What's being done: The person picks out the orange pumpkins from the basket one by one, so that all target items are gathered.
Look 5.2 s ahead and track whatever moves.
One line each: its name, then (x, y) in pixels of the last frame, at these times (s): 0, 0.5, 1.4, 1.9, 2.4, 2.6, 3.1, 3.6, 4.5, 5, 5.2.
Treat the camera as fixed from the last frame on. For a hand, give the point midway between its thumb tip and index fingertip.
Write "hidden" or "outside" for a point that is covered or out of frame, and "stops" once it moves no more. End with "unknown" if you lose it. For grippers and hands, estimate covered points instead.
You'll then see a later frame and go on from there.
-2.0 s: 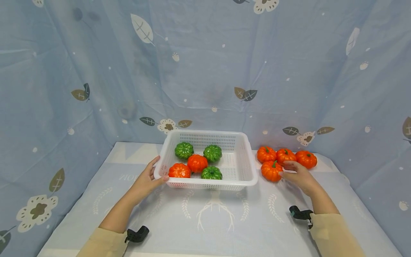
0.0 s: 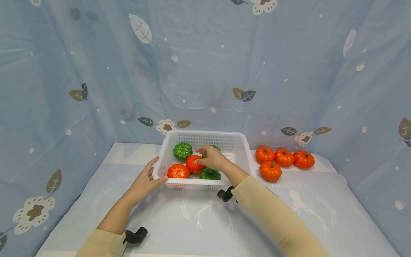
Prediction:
orange toy pumpkin: (195, 164) (195, 164) (196, 161) (204, 151) (223, 145) (236, 144) (267, 151) (291, 165) (296, 174) (297, 175) (293, 177)
right hand: (192, 157) (192, 160) (193, 158) (202, 148) (223, 144) (237, 142) (270, 149) (293, 162) (297, 170) stops

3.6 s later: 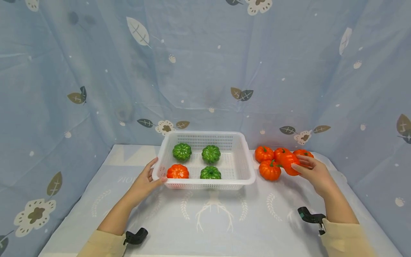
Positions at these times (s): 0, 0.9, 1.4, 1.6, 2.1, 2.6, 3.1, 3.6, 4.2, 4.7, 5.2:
orange toy pumpkin: (290, 163) (296, 173) (297, 174) (293, 176) (291, 173) (292, 173) (294, 175) (298, 178) (292, 172) stops
right hand: (292, 160) (297, 169) (297, 169) (298, 170) (294, 169) (286, 165) (288, 168) (297, 172) (294, 170) stops

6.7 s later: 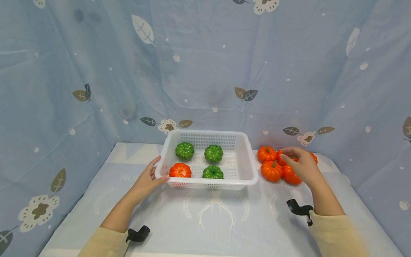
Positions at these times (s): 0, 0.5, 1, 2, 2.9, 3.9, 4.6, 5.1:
orange toy pumpkin: (180, 172) (180, 172) (180, 172) (180, 171) (187, 161) (270, 152) (316, 164) (322, 171)
right hand: (279, 154) (237, 150) (198, 153) (177, 164) (185, 155) (270, 147) (316, 161) (322, 167)

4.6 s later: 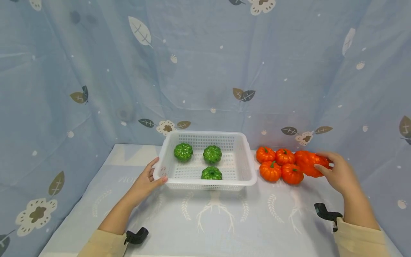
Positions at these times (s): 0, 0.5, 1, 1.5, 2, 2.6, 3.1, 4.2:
orange toy pumpkin: (314, 164) (320, 171) (319, 175) (318, 178) (317, 180) (318, 177) (316, 177) (314, 176)
right hand: (314, 161) (320, 166) (321, 171) (323, 171) (322, 178) (322, 175) (319, 175) (317, 174)

